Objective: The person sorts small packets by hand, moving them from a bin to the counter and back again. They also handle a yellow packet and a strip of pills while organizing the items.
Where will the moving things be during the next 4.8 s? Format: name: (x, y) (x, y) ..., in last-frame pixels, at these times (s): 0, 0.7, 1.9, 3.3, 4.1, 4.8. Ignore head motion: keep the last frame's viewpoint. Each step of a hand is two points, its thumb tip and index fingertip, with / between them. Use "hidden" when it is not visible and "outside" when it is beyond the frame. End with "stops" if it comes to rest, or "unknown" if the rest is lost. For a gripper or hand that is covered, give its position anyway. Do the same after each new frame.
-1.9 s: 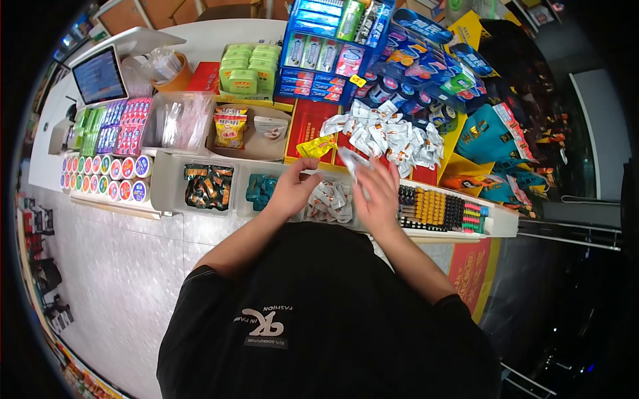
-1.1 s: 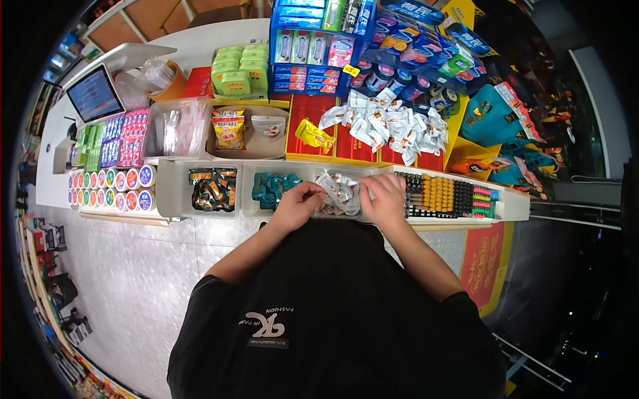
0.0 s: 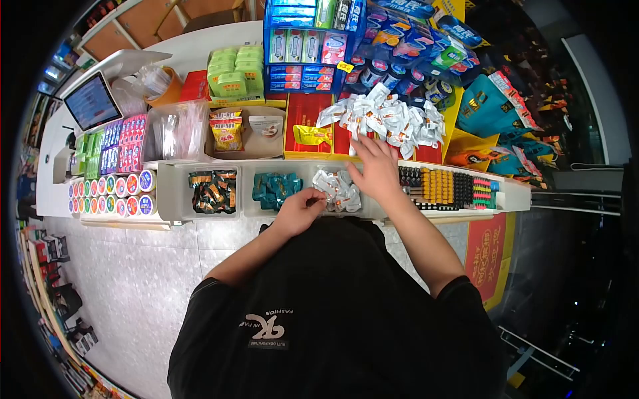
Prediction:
small white packet: hidden (397, 142) (388, 148) (377, 171) hidden hidden
left hand: (325, 202)/(323, 198) (319, 203)/(318, 199) (321, 204)/(320, 198) (312, 205)/(312, 201) (312, 208)/(313, 203) (328, 214)/(327, 210)
right hand: (352, 161)/(356, 142) (368, 172)/(375, 150) (385, 164)/(397, 144) (390, 177)/(391, 163) (390, 148)/(394, 139) (417, 146)/(420, 138)

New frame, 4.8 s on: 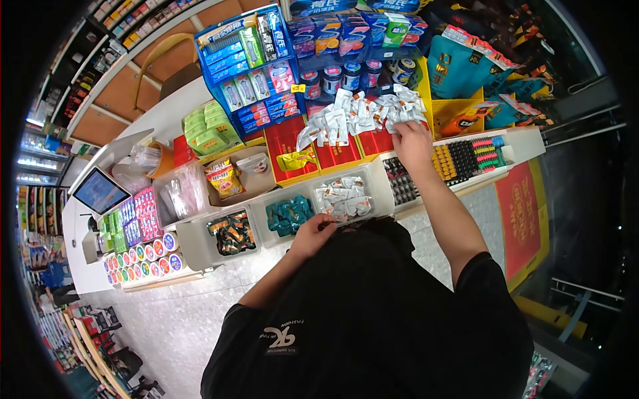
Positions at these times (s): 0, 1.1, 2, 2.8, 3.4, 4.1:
small white packet: (395, 126) (382, 139) hidden hidden hidden hidden
bunch of white packets: hidden (402, 117) (400, 116) (382, 157) (376, 167) hidden
left hand: (334, 226)/(333, 222) (351, 210)/(335, 206) (356, 220)/(351, 213) stops
right hand: (398, 134)/(398, 125) (390, 145)/(390, 130) (418, 122)/(412, 101) (393, 160)/(391, 146) (391, 165)/(383, 152) (410, 135)/(411, 116)

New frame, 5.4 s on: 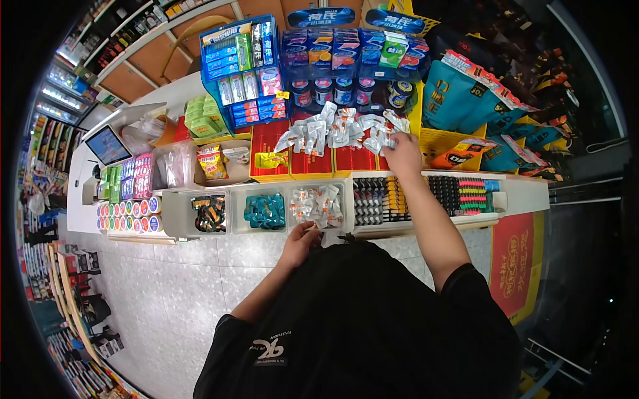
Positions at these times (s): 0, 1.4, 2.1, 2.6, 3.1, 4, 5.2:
bunch of white packets: (379, 139) (332, 187) (325, 184) hidden hidden hidden hidden
small white packet: (397, 122) (397, 122) (397, 122) (387, 118) (331, 179) hidden hidden
small white packet: hidden (368, 124) (368, 124) (368, 124) (368, 124) (341, 174) hidden
bunch of white packets: hidden hidden hidden hidden hidden (338, 128) (359, 138)
left hand: (316, 230)/(314, 223) (312, 228)/(311, 221) (312, 224)/(311, 218) (309, 221)/(307, 215) (306, 219)/(304, 212) (301, 226)/(297, 219) (305, 232)/(303, 224)
right hand: (386, 149)/(394, 138) (341, 191)/(343, 182) (341, 187)/(341, 176) (384, 132)/(389, 114) (339, 185)/(336, 171) (353, 175)/(345, 165) (355, 141)/(360, 135)

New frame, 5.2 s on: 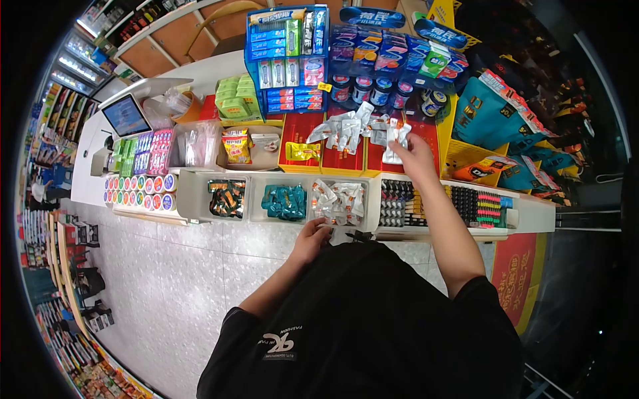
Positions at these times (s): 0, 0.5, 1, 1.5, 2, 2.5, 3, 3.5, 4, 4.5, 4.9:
bunch of white packets: (395, 141) (358, 190) (349, 199) (349, 199) hidden hidden hidden hidden hidden hidden hidden
bunch of white packets: hidden (346, 132) (346, 132) (346, 132) (346, 132) (348, 132) (367, 144) (374, 164) (358, 184) (358, 178) hidden
right hand: (391, 143)/(396, 138) (365, 188)/(371, 176) (368, 177)/(374, 156) (391, 156)/(392, 146) (364, 172)/(362, 161) (348, 139)/(360, 117) (372, 152)/(376, 136) (378, 174)/(379, 163) (362, 196)/(360, 188) (363, 191)/(359, 182) (376, 142)/(376, 126)

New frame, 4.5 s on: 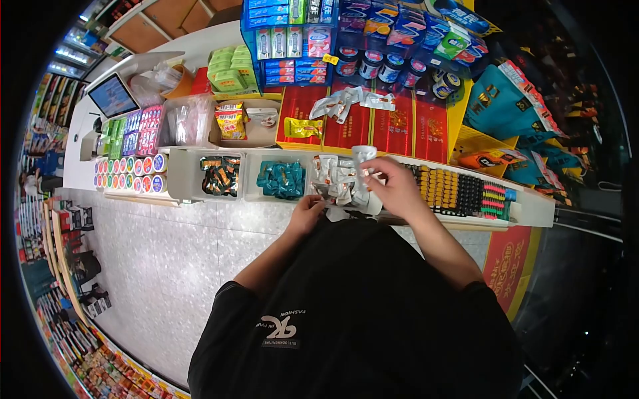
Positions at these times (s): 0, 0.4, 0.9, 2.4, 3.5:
small white packet: (377, 101) (376, 100) (367, 120) hidden hidden
small white packet: (349, 97) (349, 97) (349, 97) (349, 97) (364, 107)
small white packet: (321, 107) (321, 107) (321, 107) (330, 105) (314, 185)
left hand: (324, 202)/(322, 197) (329, 203)/(322, 193) (322, 137)/(315, 114) (329, 110)/(329, 102) (315, 186)/(315, 178)
right hand: (368, 176)/(365, 165) (384, 122)/(385, 105) (370, 133)/(374, 114) (357, 170)/(352, 160) (373, 115)/(372, 106)

